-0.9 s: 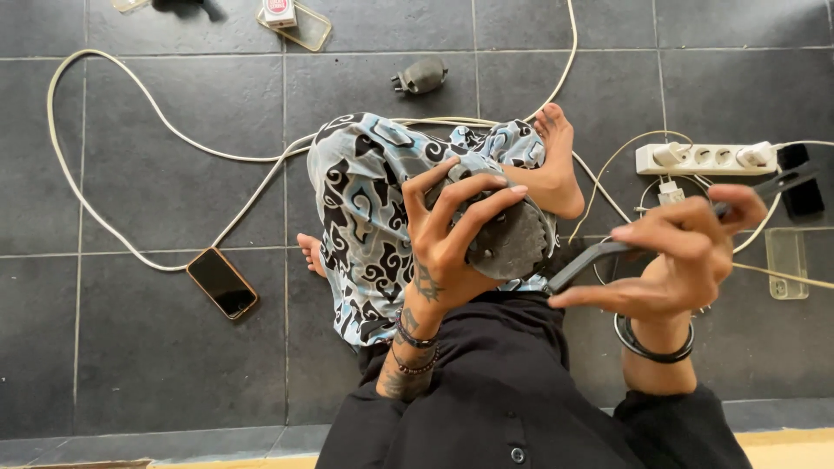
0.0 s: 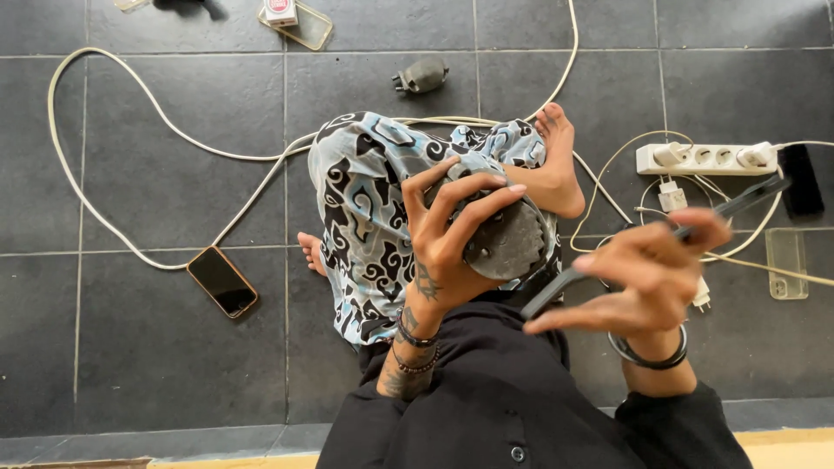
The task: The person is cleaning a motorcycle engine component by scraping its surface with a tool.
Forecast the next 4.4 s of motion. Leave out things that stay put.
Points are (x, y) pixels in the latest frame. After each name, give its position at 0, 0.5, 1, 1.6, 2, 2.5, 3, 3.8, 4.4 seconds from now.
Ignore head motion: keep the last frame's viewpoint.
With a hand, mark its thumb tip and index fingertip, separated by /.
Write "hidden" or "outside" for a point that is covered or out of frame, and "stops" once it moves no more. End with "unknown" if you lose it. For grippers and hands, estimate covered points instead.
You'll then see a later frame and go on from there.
round gray metal engine component: (498, 229) (497, 229) (497, 226) (494, 226) (494, 226) (491, 221) (494, 218) (485, 207) (488, 208)
black long-handled brush: (655, 244) (652, 245) (645, 244) (666, 222) (623, 248) (592, 244) (561, 256) (539, 260) (571, 246)
left hand: (527, 229)/(516, 190) (530, 235)/(514, 191) (533, 236)/(515, 187) (530, 237)/(510, 187) (533, 238)/(511, 186) (528, 224)/(503, 180) (523, 210)/(501, 176) (526, 217)/(490, 168) (526, 209)/(493, 169)
right hand: (520, 329)/(583, 261) (522, 324)/(584, 261) (518, 325)/(575, 259) (537, 309)/(606, 229) (509, 332)/(559, 259) (606, 247)/(586, 229) (566, 276)/(590, 245) (538, 289)/(562, 262) (562, 271)/(591, 236)

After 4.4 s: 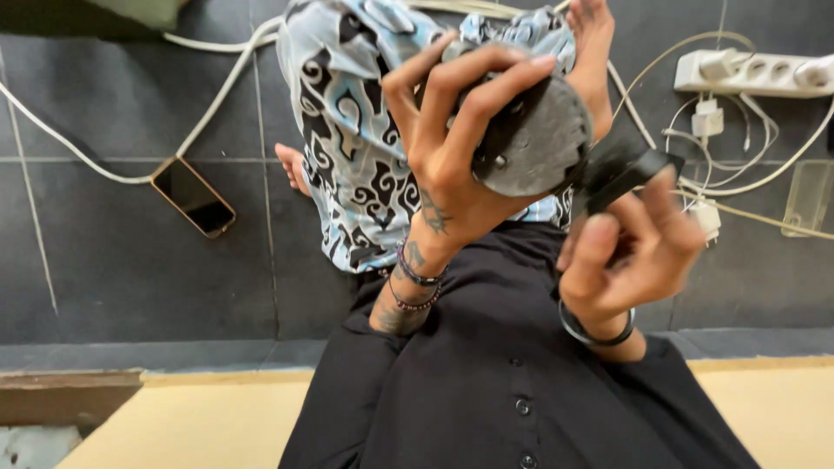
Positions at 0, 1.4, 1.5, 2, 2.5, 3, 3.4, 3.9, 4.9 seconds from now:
round gray metal engine component: (524, 128) (538, 133) (532, 132) (530, 138) (543, 150) (533, 142) (544, 151) (535, 144) (534, 144)
black long-handled brush: (623, 185) (633, 188) (612, 207) (590, 209) (601, 217) (574, 222) (615, 213) (580, 219) (577, 219)
left hand: (576, 132)/(540, 68) (590, 149)/(560, 78) (585, 150)/(555, 72) (569, 163)/(557, 77) (573, 172)/(572, 87) (553, 158)/(556, 73) (578, 164)/(574, 86) (574, 154)/(565, 78) (558, 155)/(564, 74)
right hand: (605, 216)/(655, 173) (618, 230)/(661, 202) (607, 241)/(650, 213) (588, 242)/(617, 223) (599, 246)/(633, 223) (572, 251)/(596, 231) (616, 238)/(646, 207) (581, 247)/(603, 232) (576, 246)/(602, 221)

